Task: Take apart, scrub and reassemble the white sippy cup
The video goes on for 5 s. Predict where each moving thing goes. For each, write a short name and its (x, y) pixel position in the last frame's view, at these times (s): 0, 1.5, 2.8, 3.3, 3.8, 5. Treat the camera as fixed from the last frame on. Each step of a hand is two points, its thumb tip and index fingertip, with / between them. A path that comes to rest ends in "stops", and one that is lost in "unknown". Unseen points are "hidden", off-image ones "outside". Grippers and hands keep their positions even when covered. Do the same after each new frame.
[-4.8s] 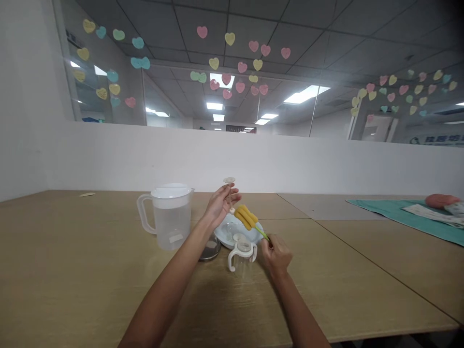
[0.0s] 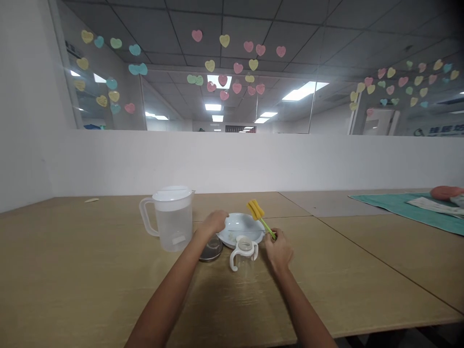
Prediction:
yellow sponge brush with green handle: (262, 219) (263, 220) (257, 221) (262, 218) (260, 219) (253, 221)
clear silicone spout: hidden (238, 237) (231, 213) (212, 234) hidden (210, 246)
white screw collar ring: (237, 235) (237, 235) (237, 235) (237, 235) (237, 235) (211, 229)
left hand: (224, 225)/(230, 222) (241, 242)/(242, 242) (231, 208)/(231, 202) (206, 236)/(210, 232) (221, 232)/(224, 229) (214, 227)/(215, 226)

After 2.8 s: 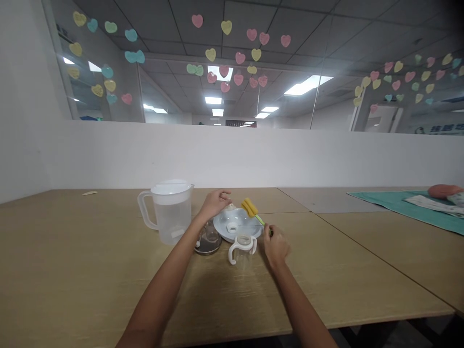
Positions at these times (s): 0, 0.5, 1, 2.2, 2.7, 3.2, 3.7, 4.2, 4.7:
yellow sponge brush with green handle: (256, 216) (261, 212) (259, 214) (251, 216) (252, 215) (260, 213) (269, 214) (267, 221) (253, 222)
clear sippy cup with white handles: (243, 251) (243, 251) (243, 251) (243, 251) (243, 251) (243, 251) (240, 245) (237, 212) (224, 210)
clear silicone spout: (230, 208) (211, 228) hidden (209, 239) hidden hidden hidden hidden hidden
white screw collar ring: (233, 227) (233, 227) (233, 227) (211, 223) (211, 236) (208, 240) stops
left hand: (230, 203)/(231, 196) (205, 229)/(209, 225) (220, 226)/(223, 223) (213, 221)/(214, 220) (209, 234)/(210, 234) (249, 251)/(245, 237) (240, 257)/(249, 233) (238, 220)/(245, 205) (230, 209)/(240, 207)
right hand: (268, 226)/(268, 230) (273, 228)/(270, 225) (273, 228)/(270, 226) (267, 230)/(262, 226) (268, 232)/(265, 229) (272, 232)/(271, 229) (282, 233)/(283, 232) (283, 228)/(280, 240) (275, 225)/(277, 240)

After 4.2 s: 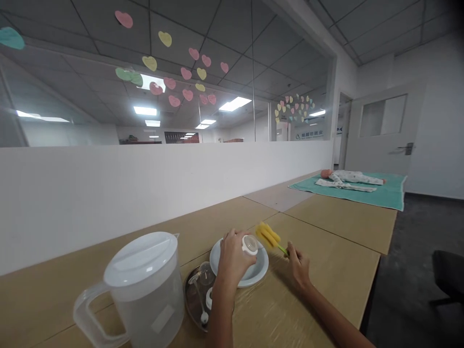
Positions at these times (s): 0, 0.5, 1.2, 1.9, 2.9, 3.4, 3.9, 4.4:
yellow sponge brush with green handle: (277, 245) (269, 252) (279, 227) (277, 246) (304, 272) stops
clear sippy cup with white handles: (245, 247) (227, 252) (222, 251) (256, 268) (281, 302) stops
weighted straw with round top: (199, 298) (199, 298) (199, 298) (199, 298) (199, 298) (199, 298) (211, 277) (224, 255)
thin wire straw brush: (236, 259) (236, 259) (236, 259) (236, 259) (236, 259) (236, 235) (236, 208) (263, 193)
left hand: (253, 259)/(252, 236) (238, 248)/(246, 241) (235, 244)/(237, 237) (266, 266)/(243, 242) (284, 303)/(265, 271) (213, 287)/(210, 296) unknown
right hand: (288, 244)/(286, 256) (283, 245)/(287, 259) (269, 222)/(275, 233) (272, 248)/(272, 252) (251, 246)/(248, 242) unknown

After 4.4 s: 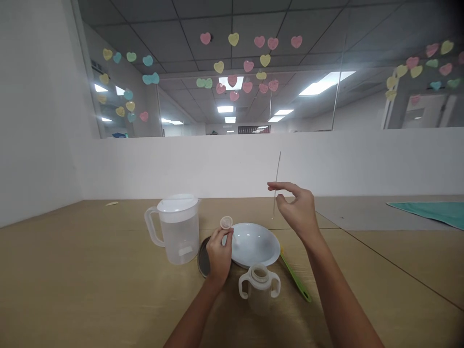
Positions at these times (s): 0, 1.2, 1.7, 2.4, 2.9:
weighted straw with round top: (227, 227) (241, 246) (244, 249) stops
thin wire straw brush: (277, 184) (245, 231) stops
left hand: (230, 234)/(233, 234) (242, 251)/(248, 253) (243, 252)/(248, 258) stops
right hand: (281, 198)/(267, 187) (237, 208)/(248, 233) stops

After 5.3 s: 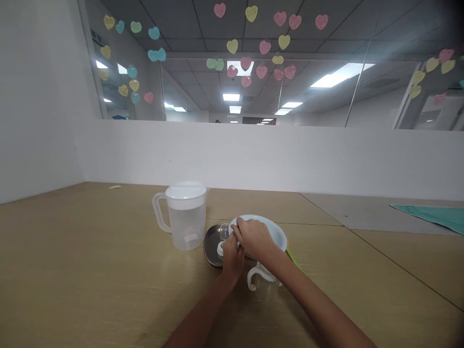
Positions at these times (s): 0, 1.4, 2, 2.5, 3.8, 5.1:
weighted straw with round top: hidden (254, 238) (250, 241) (243, 235) (252, 220) (263, 275)
white screw collar ring: (221, 248) (221, 248) (221, 248) (221, 248) (223, 242) (238, 228)
thin wire straw brush: hidden (262, 221) (267, 223) hidden (265, 232) (265, 232)
left hand: (243, 239)/(248, 239) (251, 242)/(255, 247) (248, 243)/(253, 248) (248, 238)/(249, 243) (227, 247)/(227, 233) (237, 240)/(242, 236)

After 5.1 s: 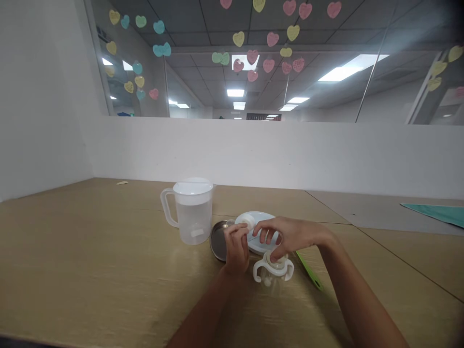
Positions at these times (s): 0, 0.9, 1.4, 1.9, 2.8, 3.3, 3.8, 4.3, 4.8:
clear sippy cup with white handles: (273, 271) (273, 271) (273, 271) (273, 271) (277, 266) (272, 268) (266, 262) (270, 264) (271, 262)
clear silicone spout: hidden (251, 222) (248, 223) (244, 231) (295, 213) (287, 240) (287, 245) (286, 243) (281, 243)
white screw collar ring: (245, 223) (246, 225) (247, 225) (243, 232) (296, 225) (284, 247) (284, 250) (283, 249) (277, 250)
left hand: (244, 235)/(248, 231) (244, 232)/(239, 228) (246, 232)/(246, 228) (241, 231)/(244, 231) (286, 268)/(287, 256) (275, 258)/(278, 260) (274, 255)/(269, 242) (275, 261)/(276, 249) (276, 268)/(274, 241)
right hand: (271, 260)/(256, 239) (243, 234)/(243, 220) (244, 233)/(240, 222) (246, 235)/(241, 229) (285, 219)/(289, 210) (283, 247)/(281, 237) (282, 251)/(283, 237) (279, 251)/(280, 236) (276, 250)/(273, 243)

